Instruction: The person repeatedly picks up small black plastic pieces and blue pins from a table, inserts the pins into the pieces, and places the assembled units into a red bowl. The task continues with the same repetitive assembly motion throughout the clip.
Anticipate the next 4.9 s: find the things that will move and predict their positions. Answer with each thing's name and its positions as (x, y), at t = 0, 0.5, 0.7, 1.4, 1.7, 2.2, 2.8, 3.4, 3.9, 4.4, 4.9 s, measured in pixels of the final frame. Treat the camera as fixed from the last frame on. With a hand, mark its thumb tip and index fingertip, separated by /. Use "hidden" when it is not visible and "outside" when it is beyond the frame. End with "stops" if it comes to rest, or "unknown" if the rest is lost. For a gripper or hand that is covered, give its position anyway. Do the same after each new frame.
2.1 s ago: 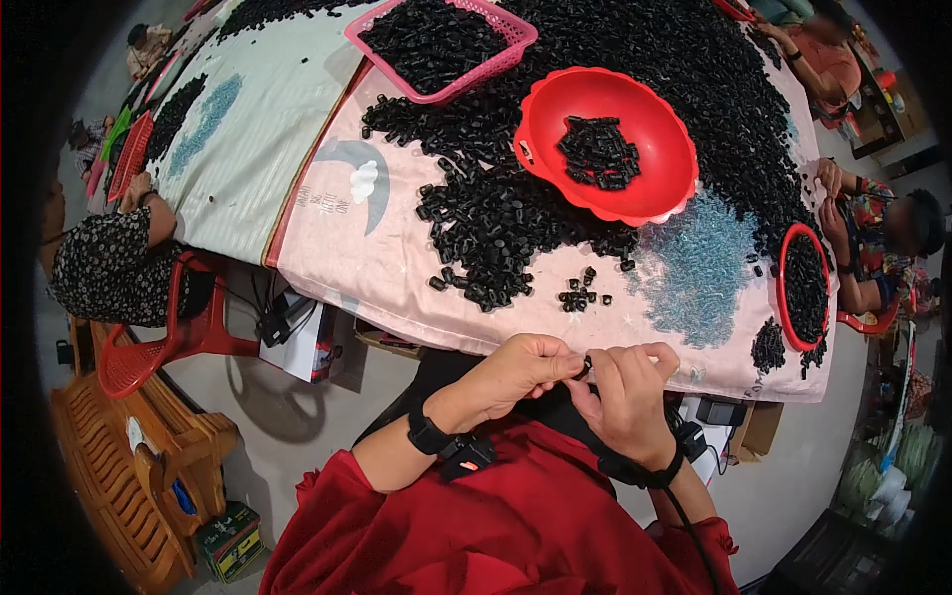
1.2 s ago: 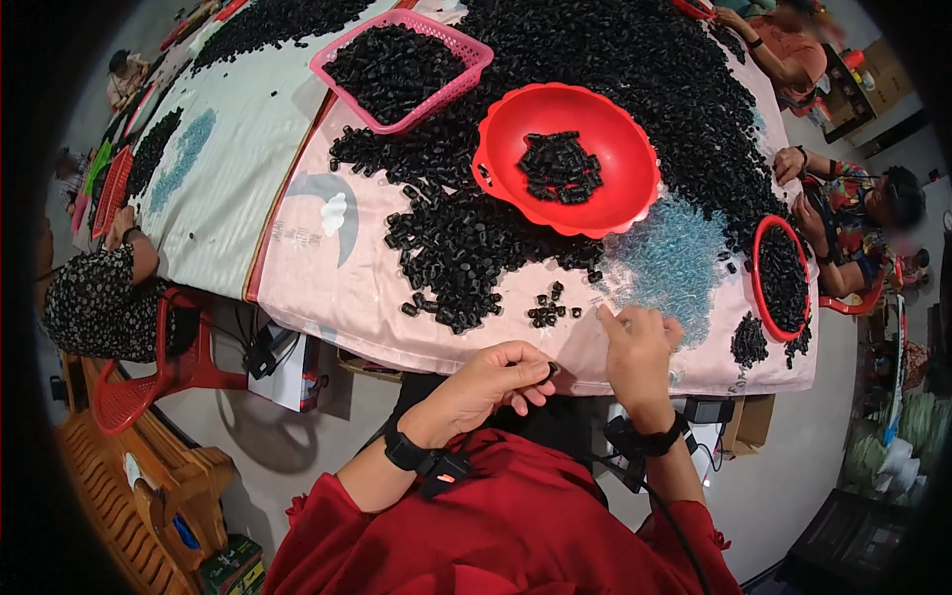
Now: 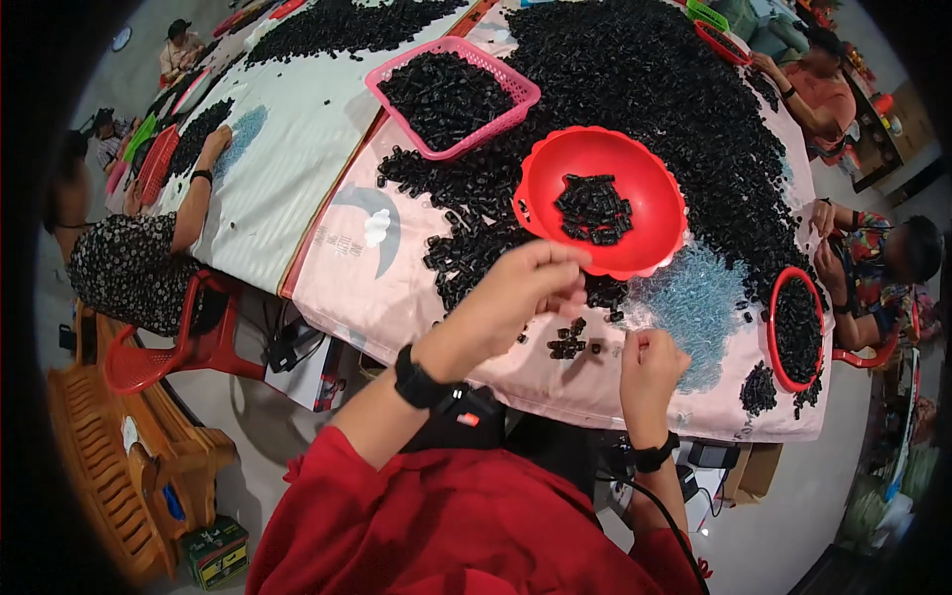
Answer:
small black plastic piece: hidden hidden hidden (600, 336) (581, 371) (578, 385) (575, 389) (574, 386) (577, 390) stops
left hand: (574, 268)/(585, 261) (613, 267)/(612, 264) (617, 319)/(622, 311) (595, 349)/(591, 330) (572, 374)/(577, 363) (568, 387)/(581, 379) (567, 388)/(583, 379) (567, 384)/(585, 379) (569, 386)/(580, 381) (571, 397)/(579, 386) (574, 396)/(581, 387)
right hand: (630, 339)/(636, 342) (645, 361)/(647, 359) (642, 361)/(645, 356) (624, 356)/(617, 324) (635, 356)/(632, 336) (593, 392)/(590, 380) (587, 393)/(589, 379) (600, 388)/(603, 378) (597, 394)/(597, 385) (592, 398)/(591, 387) (609, 365)/(609, 351)

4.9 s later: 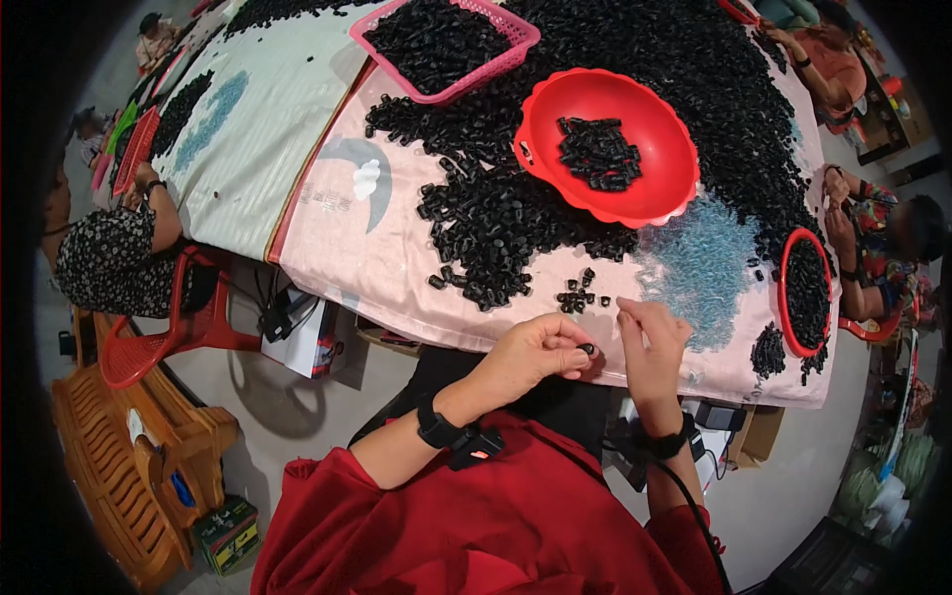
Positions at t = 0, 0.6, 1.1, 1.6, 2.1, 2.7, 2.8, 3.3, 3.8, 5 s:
small black plastic cap: (604, 300) (607, 336) (599, 342) (595, 347) hidden hidden hidden hidden hidden hidden
left hand: (583, 352)/(589, 343) (585, 356)/(594, 346) (583, 358)/(588, 346) (582, 357)/(586, 346) (584, 360)/(590, 355) (584, 357)/(588, 359) (584, 358)/(589, 358) (584, 362)/(579, 377) (586, 355)/(583, 368) (588, 365)/(592, 366)
right hand: (619, 319)/(619, 305) (613, 342)/(610, 326) (604, 350)/(607, 337) (600, 354)/(602, 341) (587, 371)/(596, 340) (584, 377)/(595, 349) (584, 375)/(596, 348) (575, 381)/(592, 376) (587, 376)/(598, 347) (605, 365)/(604, 355)

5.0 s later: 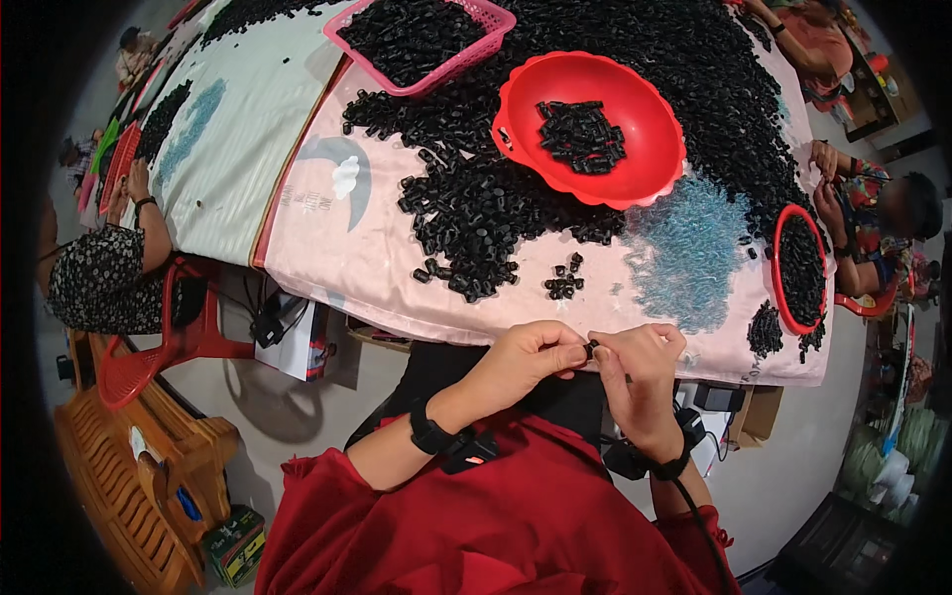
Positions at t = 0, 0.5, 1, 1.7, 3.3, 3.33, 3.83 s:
left hand: (580, 352)/(584, 353) (579, 358)/(582, 355) (579, 356)/(583, 363) (577, 362)/(578, 374) (511, 287)/(504, 269) (510, 289)/(505, 270) (527, 278)/(526, 264)
right hand: (597, 352)/(595, 342) (599, 352)/(599, 336) (576, 372)/(594, 341) (568, 381)/(581, 359) (638, 297)/(638, 282) (637, 298)/(637, 283) (638, 308)/(638, 295)

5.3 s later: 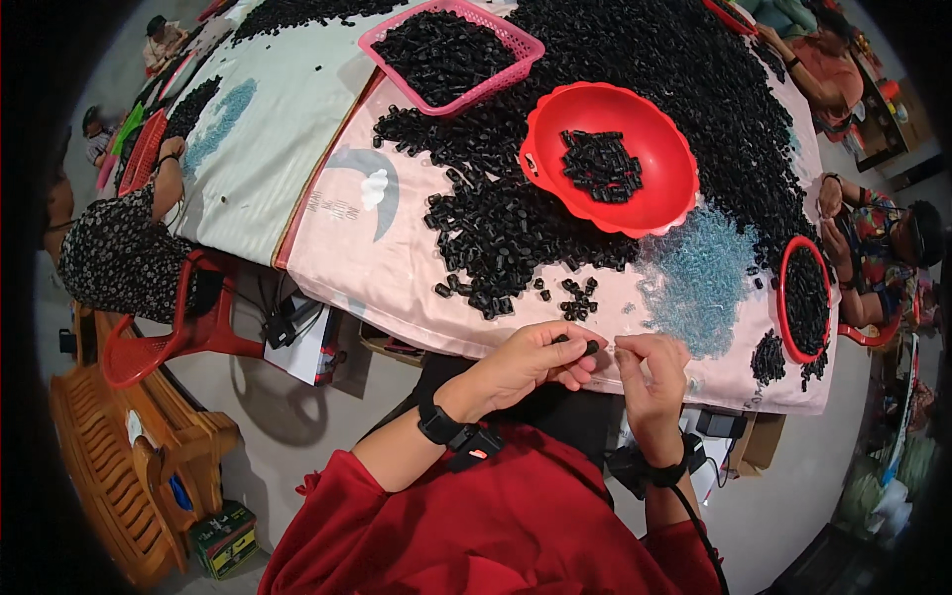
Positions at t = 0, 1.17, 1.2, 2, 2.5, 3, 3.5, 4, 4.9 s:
small black plastic piece: (591, 347) (586, 355) (586, 355) (594, 363) (590, 361) (592, 362) (586, 361) (582, 367) (591, 360)
small black plastic piece: (561, 339) (554, 352) (555, 352) (554, 356) (552, 357) (554, 357) (552, 355) (544, 360) (553, 359)
small black plastic cap: (592, 306) (592, 306) (592, 306) (592, 306) (592, 306) (592, 306) (592, 306) (595, 322) (601, 353)
left hand: (581, 341)/(598, 344) (585, 347)/(597, 355) (586, 347)/(597, 356) (591, 367)/(594, 357) (588, 364)/(593, 356) (590, 367)/(593, 360) (586, 366)/(589, 359) (581, 370)/(581, 368) (585, 369)/(589, 362)
right hand: (620, 354)/(621, 344) (619, 365)/(623, 354) (617, 366)/(621, 355) (607, 367)/(608, 360) (601, 369)/(599, 357) (602, 362)/(602, 357) (598, 369)/(592, 356) (598, 313)/(597, 300) (604, 363)/(606, 348)

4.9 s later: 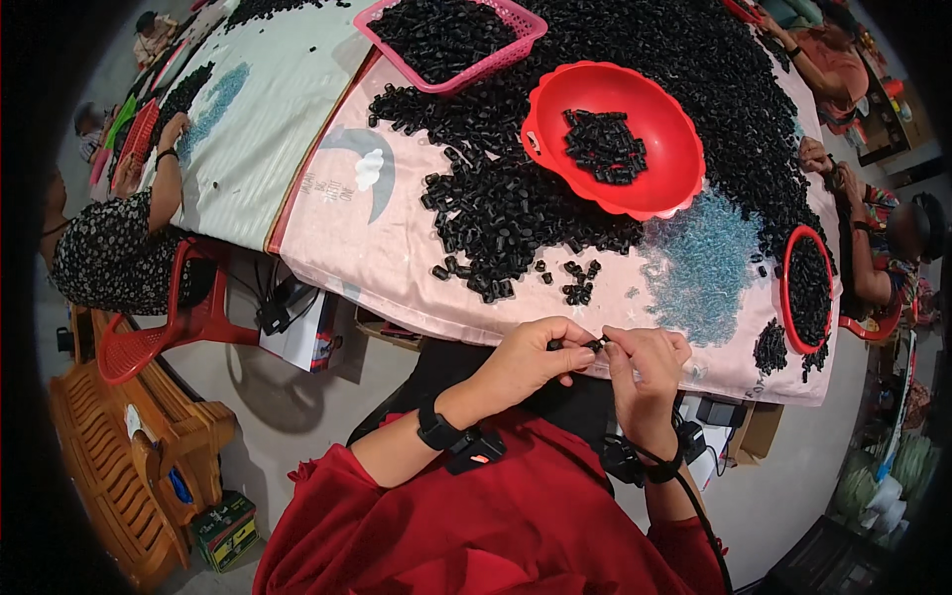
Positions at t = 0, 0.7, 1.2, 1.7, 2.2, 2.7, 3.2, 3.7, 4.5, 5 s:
small black plastic piece: (593, 345) (593, 348) (598, 348) (594, 352) (589, 356) (589, 337) (613, 180) hidden hidden hidden
left hand: (588, 355)/(591, 347) (591, 355)/(592, 354) (587, 344)/(593, 357) (593, 353)/(592, 357) (592, 356)/(584, 376) (586, 337)/(588, 350) (616, 186)/(621, 189) (636, 278)/(632, 267) (634, 319)/(625, 323) (624, 313)/(620, 302)
right hand: (608, 349)/(609, 333) (605, 347)/(601, 334) (586, 370)/(599, 338) (584, 371)/(598, 338) (580, 376)/(593, 352) (622, 321)/(636, 298) (633, 303)/(638, 302) (635, 310)/(639, 308) (642, 317)/(634, 325) (666, 318)/(664, 319)

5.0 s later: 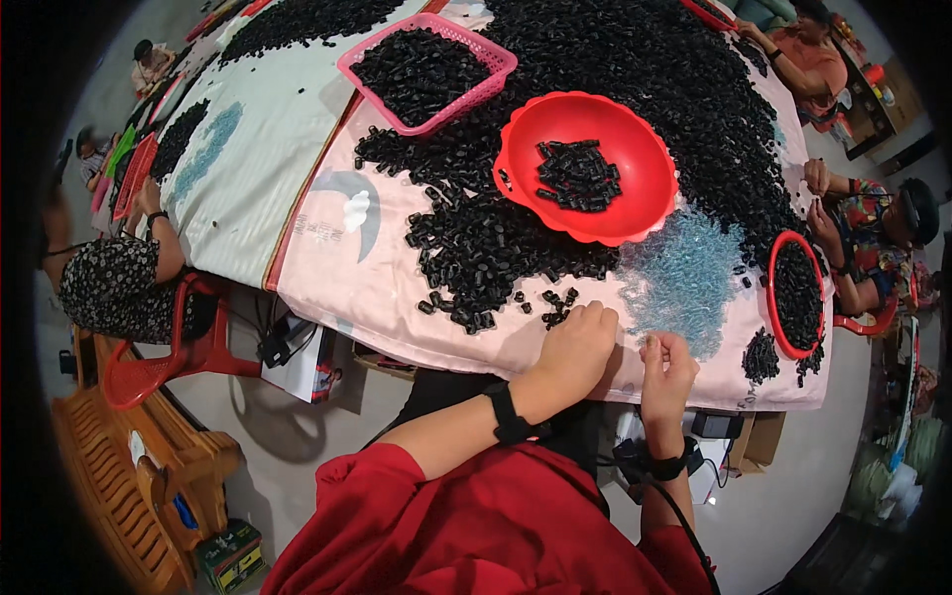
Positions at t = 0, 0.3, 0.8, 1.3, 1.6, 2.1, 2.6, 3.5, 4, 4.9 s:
small black plastic piece: hidden hidden hidden hidden hidden hidden (546, 290) (572, 368) stops
translucent blue pin: (644, 341) (640, 340) (639, 344) (641, 343) (641, 342) (638, 342) (611, 345) (585, 362) hidden hidden
left hand: (607, 336)/(602, 326) (528, 322)/(527, 298) (544, 317)/(549, 301) (546, 286)/(552, 277) (537, 286)/(539, 280) (559, 289)/(557, 283) (547, 296)/(542, 281) (565, 362)/(583, 362) (565, 365)/(579, 364) (559, 367)/(574, 369)
right hand: (649, 339)/(648, 340) (645, 340)/(643, 342) (644, 344)/(644, 346) (645, 344)/(646, 346) (647, 345)/(648, 346) (643, 345)/(642, 347) (617, 357)/(613, 349) (591, 365)/(592, 355) (583, 374)/(583, 365) (577, 329)/(583, 323)

